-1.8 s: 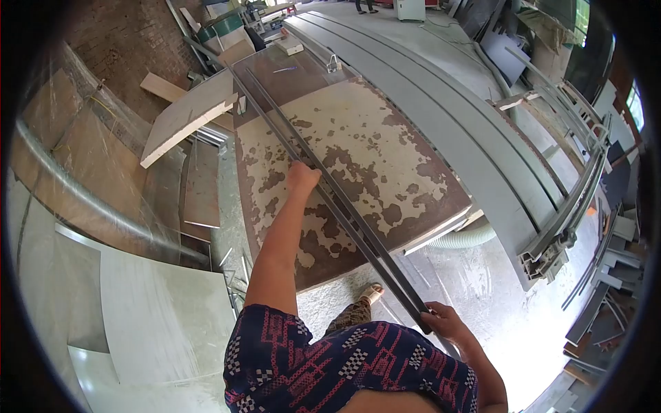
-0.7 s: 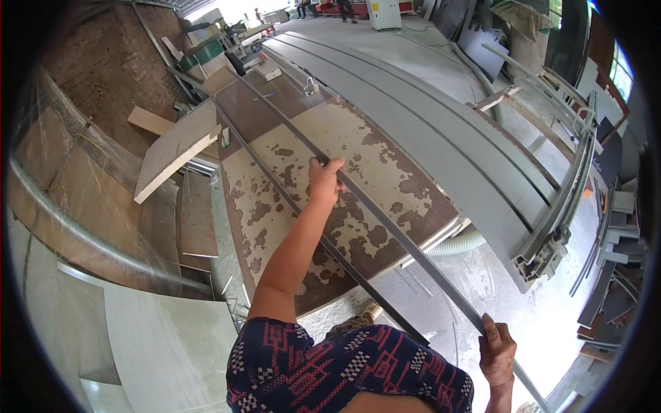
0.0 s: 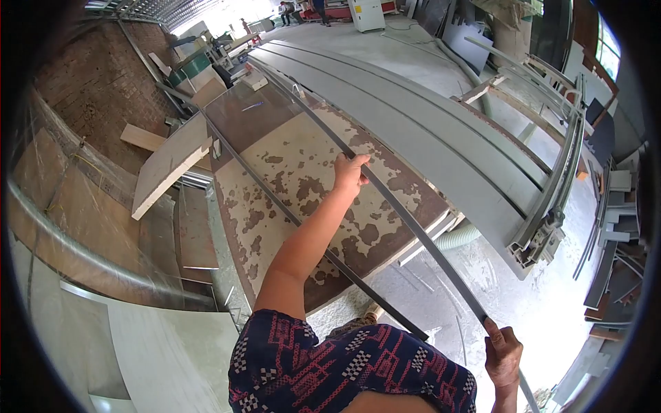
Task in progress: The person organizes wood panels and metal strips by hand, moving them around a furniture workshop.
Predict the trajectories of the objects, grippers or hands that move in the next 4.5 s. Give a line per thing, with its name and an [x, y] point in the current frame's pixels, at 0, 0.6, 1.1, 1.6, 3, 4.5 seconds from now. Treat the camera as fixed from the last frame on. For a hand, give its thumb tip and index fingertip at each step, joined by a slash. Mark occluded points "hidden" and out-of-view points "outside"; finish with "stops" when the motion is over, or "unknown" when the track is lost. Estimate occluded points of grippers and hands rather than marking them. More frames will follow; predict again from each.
long dark gray strip: [384, 190] [385, 185] [376, 178] [358, 159] [365, 160] [341, 133]
left hand: [367, 155]/[358, 156] [368, 151]/[361, 155] [362, 150]/[360, 155] [383, 169]/[388, 177] [357, 142]/[365, 148] [366, 147]/[377, 151]
right hand: [493, 341]/[489, 319] [493, 328]/[491, 303] [480, 310]/[477, 283] [460, 275]/[456, 247] [503, 332]/[507, 289] [422, 199]/[406, 175]

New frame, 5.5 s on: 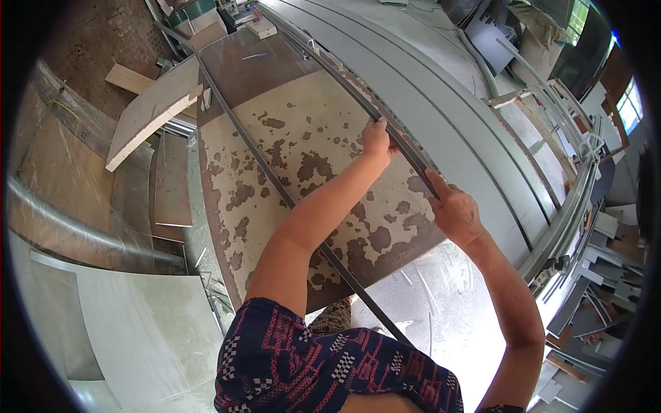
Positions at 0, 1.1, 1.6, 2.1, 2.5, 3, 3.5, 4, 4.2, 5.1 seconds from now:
long dark gray strip: [362, 101] [330, 70] [320, 60] [315, 57] [311, 54] [313, 52] [308, 49] [312, 47] [327, 56] [382, 124]
left hand: [382, 118]/[389, 123] [368, 109]/[381, 115] [348, 93]/[358, 97] [334, 82]/[344, 85] [326, 76]/[335, 80] [339, 85]/[346, 91] [332, 76]/[339, 81] [344, 78]/[349, 85] [370, 96]/[373, 105] [421, 219]/[426, 229]
right hand: [436, 202]/[432, 170] [404, 184]/[409, 155] [393, 225]/[397, 196] [396, 221]/[397, 196] [399, 218]/[398, 196] [401, 218]/[399, 196] [400, 217]/[398, 195] [397, 219]/[398, 196] [396, 221]/[397, 198] [467, 278]/[468, 258]

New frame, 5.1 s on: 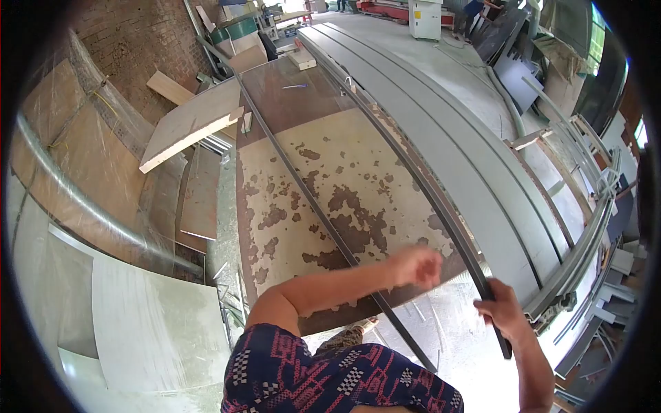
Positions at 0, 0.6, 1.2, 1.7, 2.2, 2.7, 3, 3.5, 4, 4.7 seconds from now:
long dark gray strip: [408, 165] [420, 190] [364, 182] [325, 199] [330, 213] [329, 217] [332, 205] stops
long dark gray strip: [315, 205] [315, 205] [315, 205] [316, 205] [322, 212] [325, 216] [330, 210] [336, 210] [358, 212] [400, 222]
left hand: [436, 252]/[440, 262] [432, 209]/[431, 204] [373, 203]/[373, 200] [320, 193]/[323, 197] [324, 201]/[315, 211] [327, 205]/[298, 194] [335, 207]/[305, 195] [340, 210]/[329, 208] [362, 208]/[351, 206] [430, 261]/[422, 251]
right hand: [473, 307]/[476, 290] [468, 391]/[478, 371] [453, 380]/[463, 361] [413, 352]/[419, 333] [405, 335]/[411, 320] [407, 345]/[415, 326] [429, 341]/[430, 328] [437, 342]/[442, 331] [461, 362]/[468, 351] [462, 405]/[470, 397]

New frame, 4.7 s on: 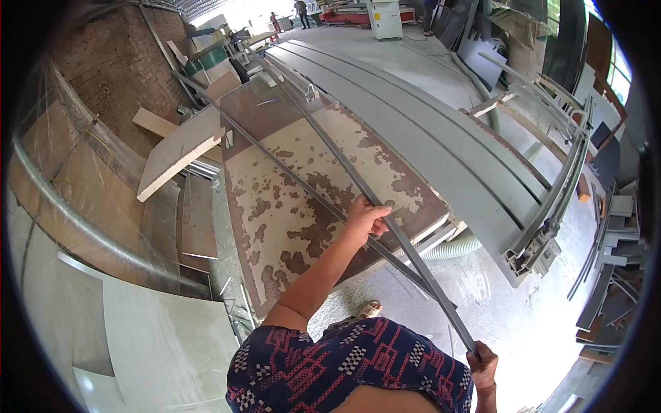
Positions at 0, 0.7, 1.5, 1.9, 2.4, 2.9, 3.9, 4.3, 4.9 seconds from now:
long dark gray strip: [366, 190] [378, 188] [372, 189] [389, 174] [386, 159] [364, 135] [341, 119] [339, 119] [335, 118]
left hand: [388, 208]/[382, 203] [403, 214]/[396, 210] [393, 208]/[389, 206] [406, 185]/[401, 186] [397, 163]/[395, 167] [380, 147]/[377, 153] [395, 157]/[397, 163] [382, 149]/[386, 153] [362, 134]/[364, 137]
right hand: [468, 355]/[473, 345] [472, 361]/[475, 356] [468, 352]/[471, 347] [500, 348]/[506, 321] [499, 320]/[497, 293] [475, 261]/[470, 235] [407, 184]/[400, 163] [401, 184]/[395, 158] [394, 182]/[388, 161]

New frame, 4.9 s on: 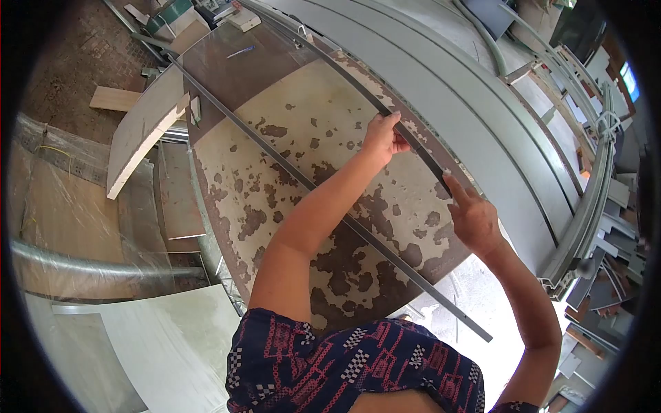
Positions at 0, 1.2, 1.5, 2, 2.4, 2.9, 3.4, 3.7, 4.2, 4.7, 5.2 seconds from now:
long dark gray strip: [367, 95] [323, 59] [314, 50] [304, 41] [301, 40] [330, 51] [385, 101] [400, 113] [423, 156] [447, 201] [419, 226]
left hand: [399, 114]/[400, 117] [363, 95]/[374, 102] [346, 78]/[356, 84] [330, 64]/[336, 70] [321, 60]/[328, 65] [359, 71]/[363, 78] [467, 185]/[468, 201] [506, 239]/[502, 246] [376, 124]/[398, 135] [433, 177]/[436, 179] [408, 204]/[402, 202]
right hand: [455, 207]/[449, 176] [410, 196]/[415, 169] [410, 196]/[415, 171] [409, 197]/[416, 170] [409, 196]/[416, 169] [410, 195]/[416, 170] [464, 166]/[458, 153] [469, 215]/[473, 205] [513, 318]/[518, 304] [498, 378]/[499, 372] [506, 371]/[507, 368]

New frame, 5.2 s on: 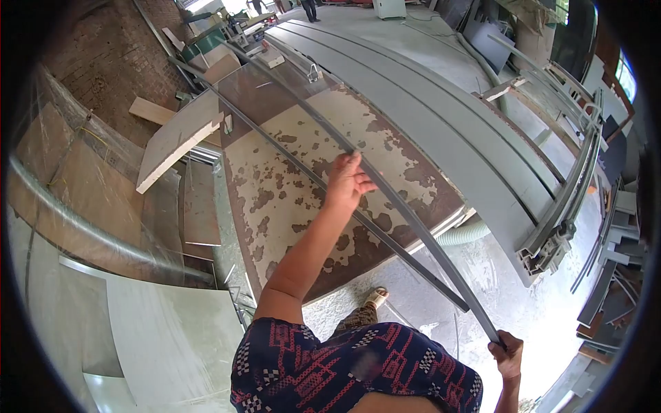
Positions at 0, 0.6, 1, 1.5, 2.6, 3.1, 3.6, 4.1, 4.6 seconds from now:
long dark gray strip: [318, 181] [327, 202] [349, 232] [345, 202] [384, 219] [400, 245] [425, 297] [458, 331] [473, 336]
long dark gray strip: [367, 167] [338, 194] [374, 229] [356, 198] [387, 218] [401, 245] [449, 305] [492, 352] [509, 368]
left hand: [357, 152]/[357, 155] [294, 162]/[296, 168] [302, 168]/[300, 174] [302, 155]/[303, 162] [380, 201]/[387, 214] [457, 287]/[468, 298] [362, 236]/[394, 234] [352, 201]/[363, 203] [404, 221]/[407, 235]
right hand: [492, 346]/[494, 342] [445, 309]/[452, 294] [446, 304]/[450, 286] [471, 297]/[473, 286] [539, 375]/[558, 354] [481, 372]/[502, 326] [502, 369]/[506, 354] [507, 373]/[512, 369] [505, 373]/[514, 368]

